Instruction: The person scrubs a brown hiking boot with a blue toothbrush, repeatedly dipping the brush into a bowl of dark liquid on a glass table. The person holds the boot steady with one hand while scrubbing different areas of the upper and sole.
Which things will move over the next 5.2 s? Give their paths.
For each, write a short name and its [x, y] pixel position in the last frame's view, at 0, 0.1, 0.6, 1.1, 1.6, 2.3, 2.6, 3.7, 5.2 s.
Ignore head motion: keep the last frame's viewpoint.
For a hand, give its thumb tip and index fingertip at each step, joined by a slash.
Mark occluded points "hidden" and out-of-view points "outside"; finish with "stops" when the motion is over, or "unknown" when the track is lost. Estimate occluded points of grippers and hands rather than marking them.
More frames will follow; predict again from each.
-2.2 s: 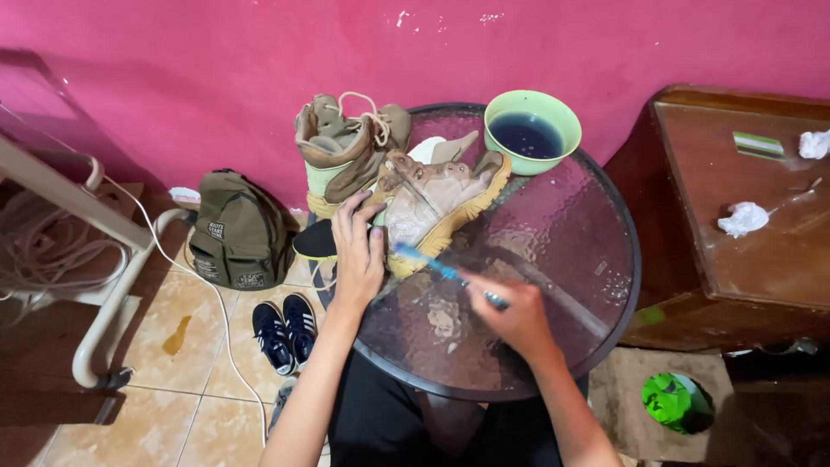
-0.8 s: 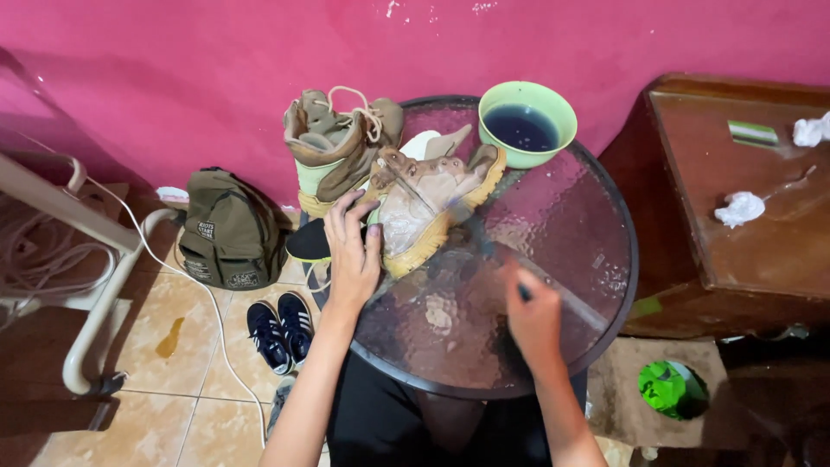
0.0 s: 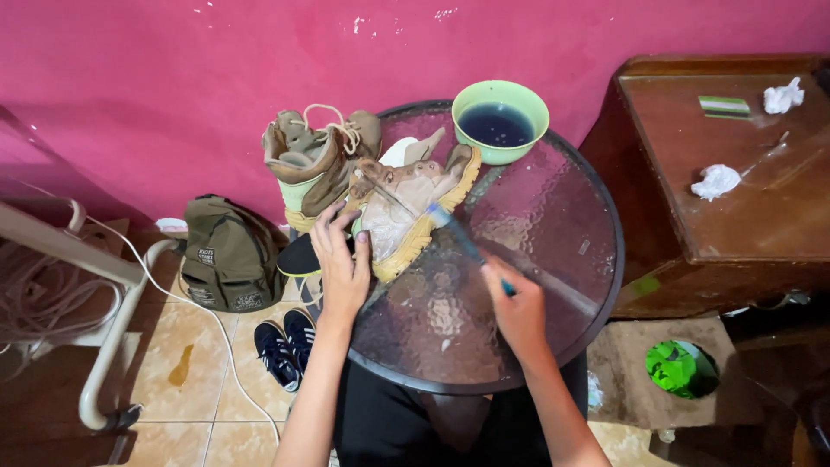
blue toothbrush: [469, 248] [463, 259] [475, 250] [458, 265] [433, 272] [475, 237] [535, 139] [532, 156] [507, 198]
left hand: [362, 232]/[358, 216] [362, 232]/[358, 215] [359, 233]/[358, 216] [351, 235]/[357, 214] [339, 241]/[352, 213] [364, 235]/[358, 214] [373, 236]/[360, 214] [423, 273]/[376, 209] [420, 276]/[382, 216]
right hand: [485, 269]/[486, 259] [472, 278]/[475, 268] [483, 270]/[483, 258] [479, 287]/[473, 271] [454, 298]/[449, 278] [490, 253]/[492, 257] [539, 150]/[545, 137] [538, 180]/[540, 158] [528, 215]/[522, 203]

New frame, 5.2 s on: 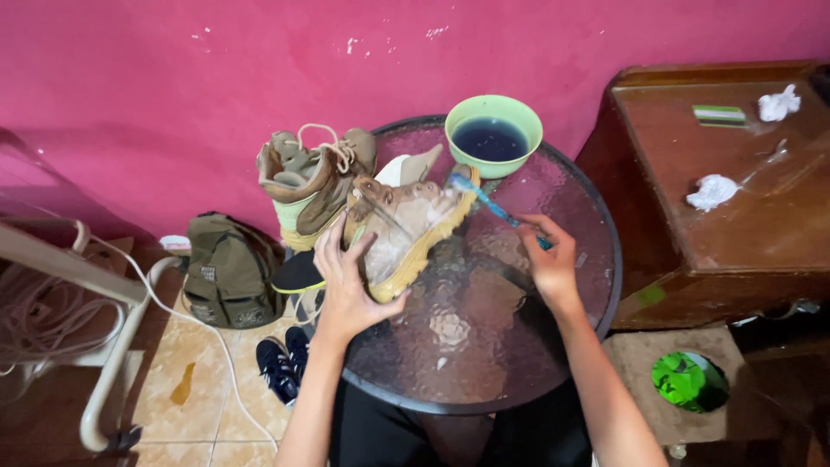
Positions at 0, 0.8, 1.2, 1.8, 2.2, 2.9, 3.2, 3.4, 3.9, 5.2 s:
blue toothbrush: [501, 213] [504, 250] [526, 238] [477, 255] [466, 259] [426, 272] [427, 271] [414, 280] [418, 248] [418, 282]
brown hiking boot without laces: [406, 227] [416, 245] [418, 247] [414, 241] [407, 242] [405, 243] [405, 240] [402, 238] [406, 240] [405, 245]
left hand: [413, 293]/[373, 234] [404, 308]/[388, 260] [404, 310]/[385, 260] [402, 305]/[378, 254] [404, 306]/[373, 252] [402, 305]/[372, 255] [403, 305]/[373, 252] [403, 304]/[370, 249] [404, 306]/[375, 254] [404, 309]/[373, 261]
right hand: [522, 230]/[516, 217] [513, 270]/[515, 255] [545, 260]/[542, 248] [499, 300]/[492, 280] [475, 297]/[475, 277] [435, 312]/[433, 289] [437, 310]/[438, 292] [424, 321]/[423, 297] [426, 279]/[423, 255] [433, 321]/[428, 295]

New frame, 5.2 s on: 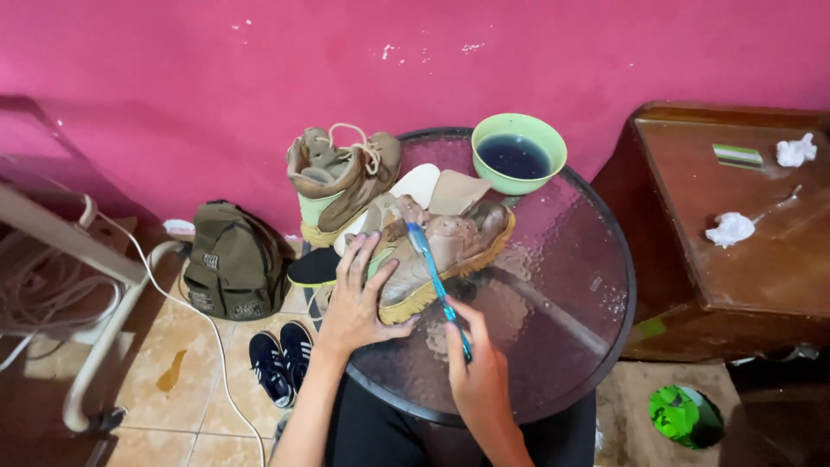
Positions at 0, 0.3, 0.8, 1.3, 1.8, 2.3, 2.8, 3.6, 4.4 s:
blue toothbrush: [438, 288] [428, 240] [470, 279] [444, 294] [481, 286] [510, 278] [468, 287] [510, 271] [530, 291]
left hand: [420, 314]/[397, 262] [420, 311]/[400, 258] [415, 303]/[387, 249] [413, 295]/[382, 242] [415, 296]/[384, 243] [417, 299]/[385, 242] [416, 296]/[384, 240] [412, 314]/[397, 261] [407, 294]/[400, 270]
right hand: [451, 328]/[447, 302] [436, 283]/[438, 256] [482, 315]/[482, 297] [456, 339]/[455, 313] [488, 327]/[490, 313] [513, 314]/[518, 290] [490, 316]/[494, 300] [523, 302]/[527, 288] [542, 316]/[539, 299]

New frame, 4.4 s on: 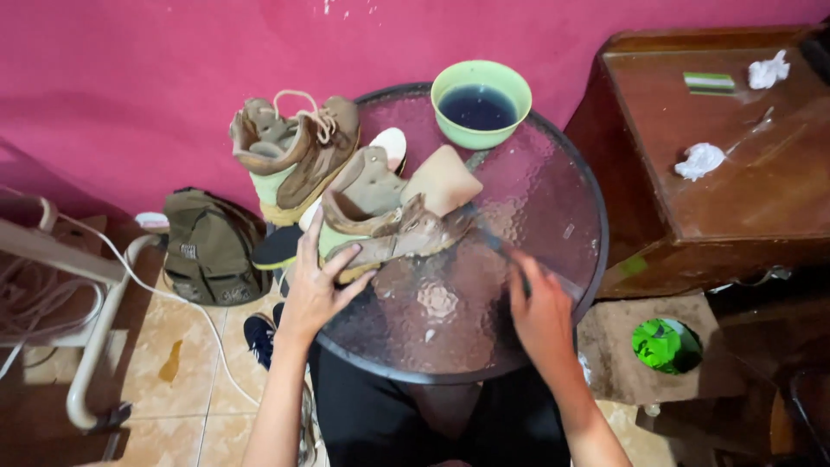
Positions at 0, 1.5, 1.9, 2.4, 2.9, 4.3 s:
blue toothbrush: [499, 250] [470, 234] [482, 218] [464, 246] [477, 219] [480, 240]
brown hiking boot without laces: [389, 223] [370, 201] [370, 202] [364, 206] stops
left hand: [373, 269]/[359, 246] [360, 254]/[295, 188] [360, 251]/[294, 185] [354, 255]/[294, 197] stops
right hand: [513, 274]/[509, 257] [485, 266]/[484, 249] [491, 245]/[490, 225] [469, 284]/[470, 257] [482, 246]/[484, 228] [486, 273]/[496, 254]

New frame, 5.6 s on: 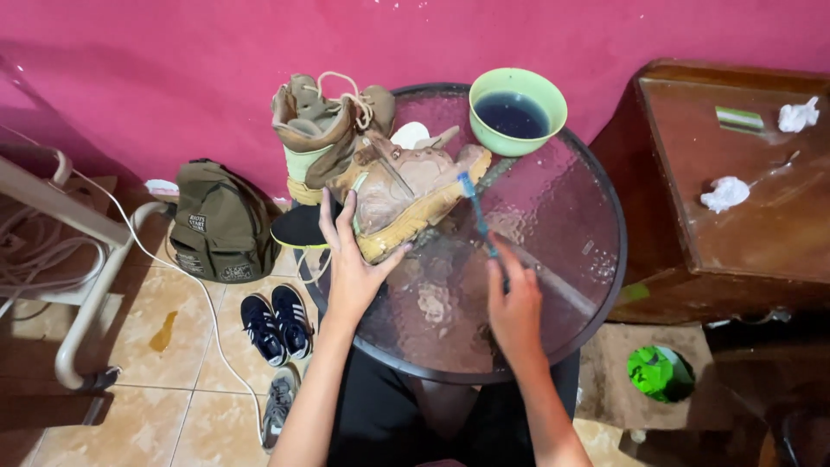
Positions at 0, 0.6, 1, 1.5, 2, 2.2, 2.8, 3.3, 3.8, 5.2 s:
blue toothbrush: [482, 227] [460, 249] [435, 276] [423, 294] [434, 274] [432, 273] [421, 264] [429, 262] [434, 267] [415, 286]
brown hiking boot without laces: [409, 192] [411, 192] [419, 195] [420, 197] [420, 199] [424, 199] [424, 199] [425, 194] [423, 194] [414, 187]
left hand: [410, 250]/[354, 188] [412, 253]/[355, 191] [415, 256]/[367, 198] [418, 262]/[369, 198] [419, 262]/[357, 200] [416, 265]/[362, 195] [416, 266]/[364, 199] [408, 263]/[362, 199] [404, 258]/[356, 200] [403, 249]/[349, 204]
right hand: [489, 265]/[491, 240] [474, 281]/[480, 264] [460, 313]/[454, 288] [446, 325]/[437, 303] [459, 305]/[448, 282] [448, 297]/[443, 284] [456, 288]/[438, 270] [459, 290]/[440, 271] [459, 293]/[447, 270] [434, 316]/[424, 290]

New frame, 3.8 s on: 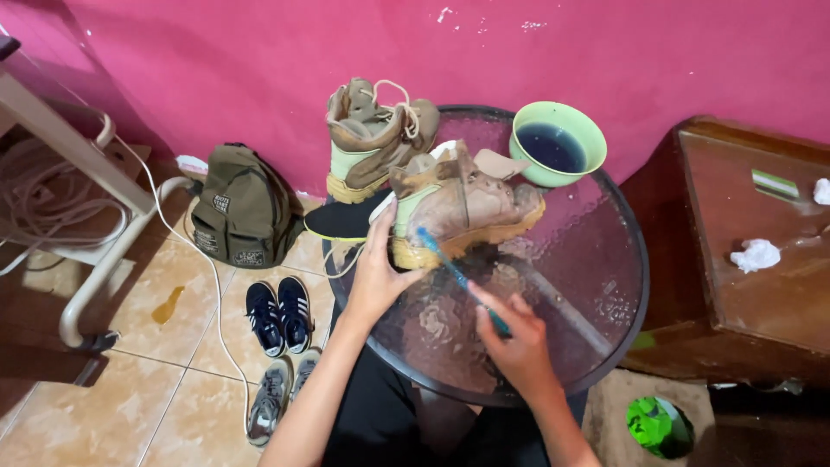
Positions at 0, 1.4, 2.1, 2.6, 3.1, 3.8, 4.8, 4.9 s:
blue toothbrush: [462, 280] [439, 296] [505, 255] [502, 254] [506, 257] [561, 231] [534, 278] [549, 267]
left hand: [431, 267]/[395, 203] [432, 258]/[386, 207] [438, 258]/[385, 207] [447, 258]/[386, 206] [440, 248]/[388, 204] [443, 257]/[392, 195] stops
right hand: [483, 309]/[475, 285] [454, 328]/[447, 301] [507, 289]/[511, 266] [511, 287]/[517, 282] [520, 290]/[525, 278] [565, 255]/[566, 237] [539, 313]/[538, 287] [556, 297]/[556, 276]

